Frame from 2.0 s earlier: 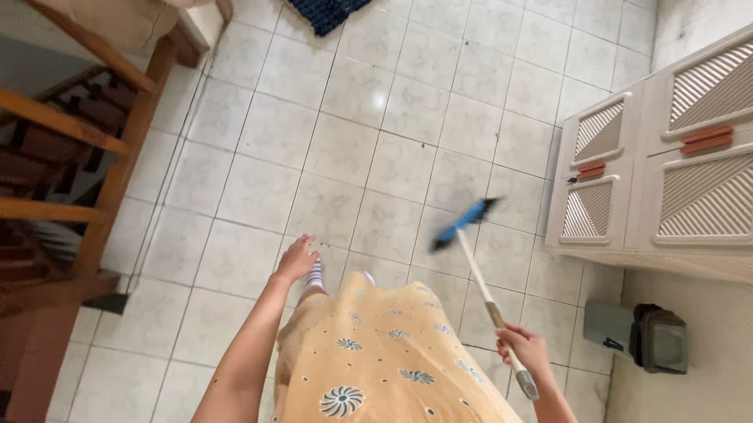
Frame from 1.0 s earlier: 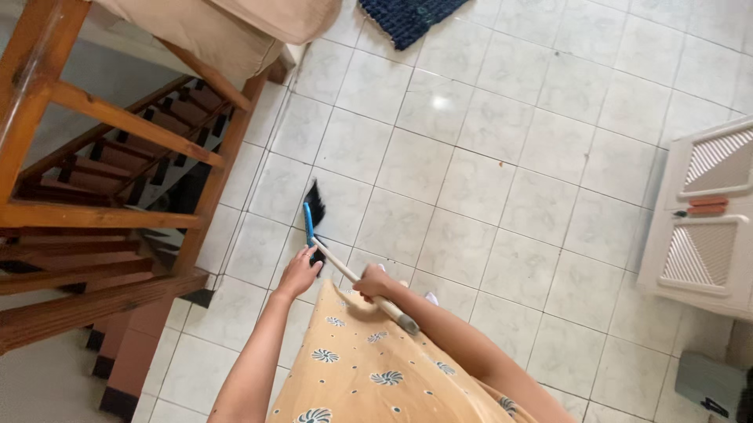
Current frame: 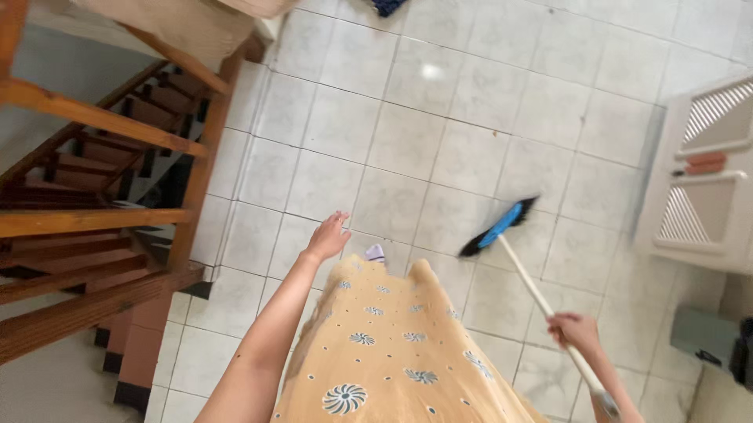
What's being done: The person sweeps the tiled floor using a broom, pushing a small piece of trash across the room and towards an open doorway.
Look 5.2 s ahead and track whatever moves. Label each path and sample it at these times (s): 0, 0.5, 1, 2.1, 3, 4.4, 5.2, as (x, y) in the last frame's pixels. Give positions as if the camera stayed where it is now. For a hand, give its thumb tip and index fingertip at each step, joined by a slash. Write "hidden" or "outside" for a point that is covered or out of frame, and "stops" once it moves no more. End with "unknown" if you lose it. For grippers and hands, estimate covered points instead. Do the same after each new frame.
broom with blue head and cream handle: (538, 297) (454, 263) (393, 261) (382, 235) (541, 227) (610, 273) (489, 184)
left hand: (349, 231)/(346, 212) (345, 248)/(340, 230) (337, 248)/(332, 230) (334, 241)/(330, 224) (380, 199)/(373, 183) (448, 160)/(446, 143) (445, 166)/(443, 148)
right hand: (547, 316)/(545, 315) (473, 317)/(475, 294) (422, 293)/(418, 284) (410, 272)/(407, 257) (555, 262)/(553, 253) (615, 299)/(611, 297) (504, 217)/(501, 211)

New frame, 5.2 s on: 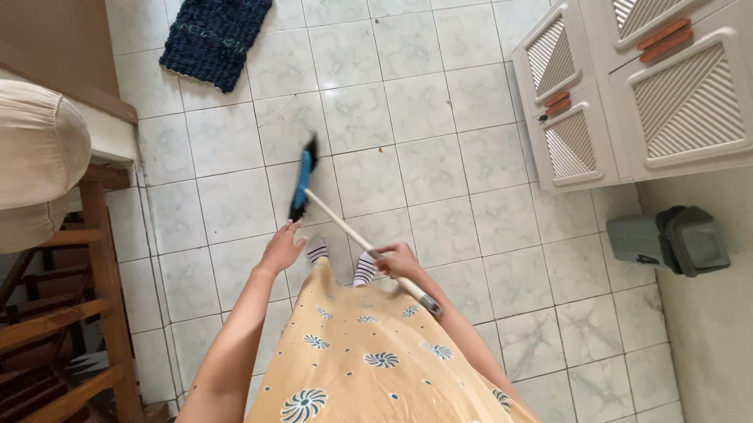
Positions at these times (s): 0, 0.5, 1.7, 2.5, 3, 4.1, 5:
broom with blue head and cream handle: (354, 235) (520, 269) (153, 222) (431, 227) (367, 200) (368, 147) (370, 101)
left hand: (305, 240)/(299, 222) (317, 238)/(313, 220) (171, 286)/(159, 277) (234, 217)/(231, 202) (227, 217)/(224, 201) (254, 176)/(247, 164) (307, 96)/(306, 80)
right hand: (379, 260)/(377, 253) (524, 287)/(525, 289) (181, 229)/(184, 226) (431, 248)/(431, 253) (384, 233)/(385, 228) (402, 163)/(405, 171) (392, 134)/(393, 132)

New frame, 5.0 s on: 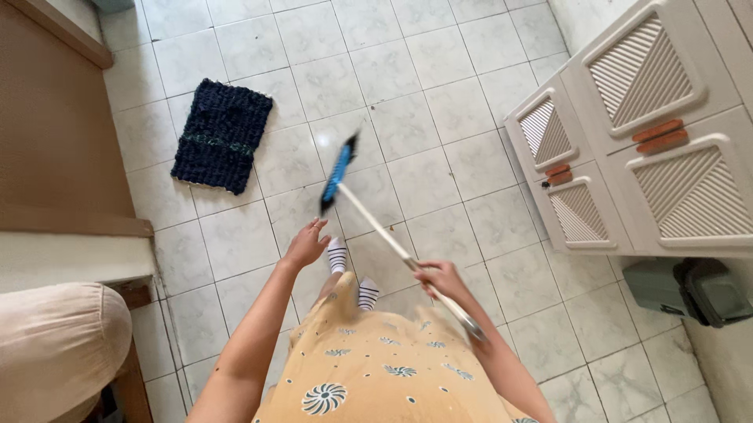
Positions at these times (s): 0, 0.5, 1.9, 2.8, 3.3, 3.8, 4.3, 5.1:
broom with blue head and cream handle: (391, 241) (440, 238) (367, 150) (354, 54) outside outside outside outside
left hand: (328, 238)/(325, 221) (325, 217)/(323, 201) (277, 194)/(274, 181) (255, 139)/(245, 133) (209, 156)/(199, 157) (139, 127)/(129, 128) (102, 139)/(91, 143) (106, 128)/(100, 135)
right hand: (417, 276)/(416, 266) (456, 271)/(455, 270) (385, 174)/(383, 180) (382, 51)/(371, 55) outside outside outside outside

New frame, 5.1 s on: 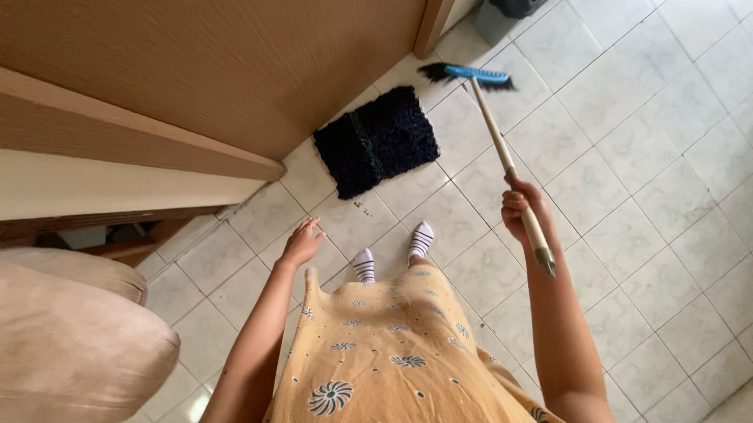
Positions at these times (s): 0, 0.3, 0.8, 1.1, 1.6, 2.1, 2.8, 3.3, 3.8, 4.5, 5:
broom with blue head and cream handle: (504, 155) (502, 112) (526, 174) (553, 236) (545, 142) (517, 385) (472, 267) outside outside outside outside
left hand: (323, 234)/(317, 218) (360, 221)/(352, 207) (398, 211)/(391, 197) (417, 203)/(411, 188) (410, 214)/(407, 197) (413, 234)/(417, 216) (371, 282)/(379, 265) (380, 337)/(391, 322) (350, 369)/(361, 354) (324, 373)/(335, 355) (321, 375)/(332, 356)
right hand: (518, 180)/(509, 178) (511, 131)/(516, 139) (536, 197)/(536, 213) (565, 274)/(557, 274) (550, 164)/(547, 173) (509, 420)/(499, 419) (465, 292)/(461, 295) outside outside outside outside

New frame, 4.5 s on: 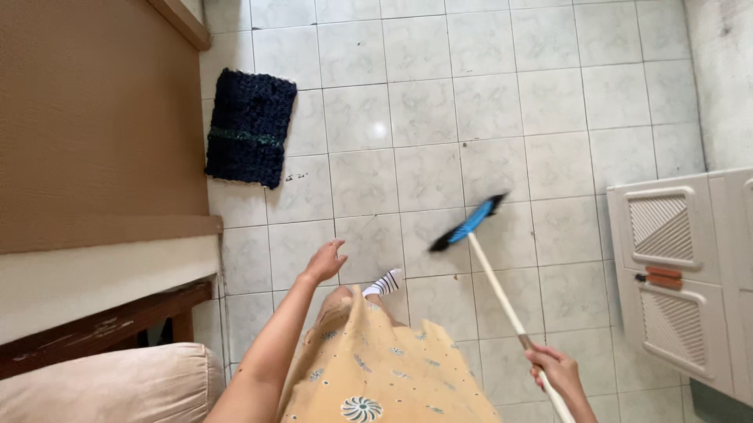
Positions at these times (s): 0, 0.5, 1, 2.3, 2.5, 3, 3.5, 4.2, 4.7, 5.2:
broom with blue head and cream handle: (507, 307) (349, 292) (405, 289) (515, 192) (545, 275) (574, 343) (566, 292) (581, 345) (595, 311) (570, 292)
left hand: (345, 254)/(341, 239) (341, 255)/(337, 239) (338, 252)/(334, 236) (463, 167)/(465, 152) (478, 162)/(481, 149) (499, 178)/(504, 165) (499, 191)/(501, 177) (505, 218)/(508, 203) (508, 213)/(510, 197) (498, 197)/(501, 182)
right hand: (525, 350)/(525, 346) (381, 332)/(381, 318) (436, 328)/(433, 322) (518, 224)/(514, 223) (544, 311)/(533, 318) (567, 376)/(559, 373) (552, 310)/(548, 306) (560, 390)/(550, 376) (563, 358)/(569, 348) (571, 334)/(558, 332)

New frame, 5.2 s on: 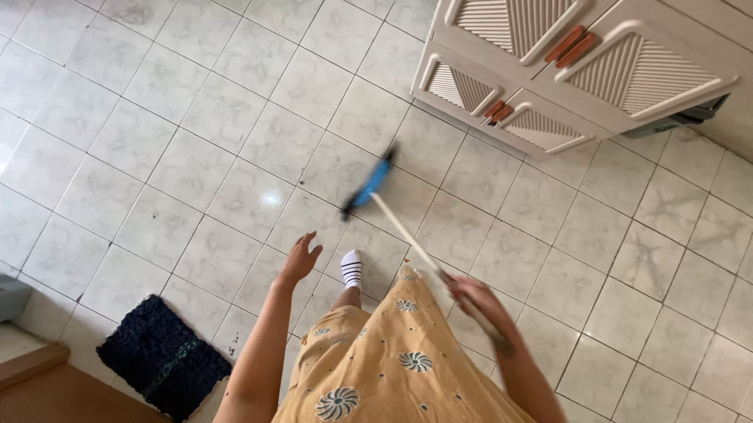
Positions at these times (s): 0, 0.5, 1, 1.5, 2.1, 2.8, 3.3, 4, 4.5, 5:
broom with blue head and cream handle: (424, 255) (484, 255) (356, 189) (560, 277) (484, 252) (620, 296) (560, 375) (658, 227) (656, 321) (728, 258)
left hand: (321, 246)/(314, 231) (317, 235)/(313, 219) (324, 232)/(318, 215) (397, 234)/(390, 217) (435, 230)/(429, 214) (471, 235)/(466, 218) (533, 243)/(532, 227) (530, 206)/(527, 192) (589, 222)/(588, 211) (582, 231)/(575, 213)
right hand: (451, 284)/(447, 288) (491, 298)/(494, 288) (372, 210)/(372, 208) (570, 307)/(564, 303) (506, 290)/(504, 283) (621, 338)/(616, 333) outside (645, 246)/(635, 254) (650, 354)/(633, 352) (716, 272)/(709, 281)

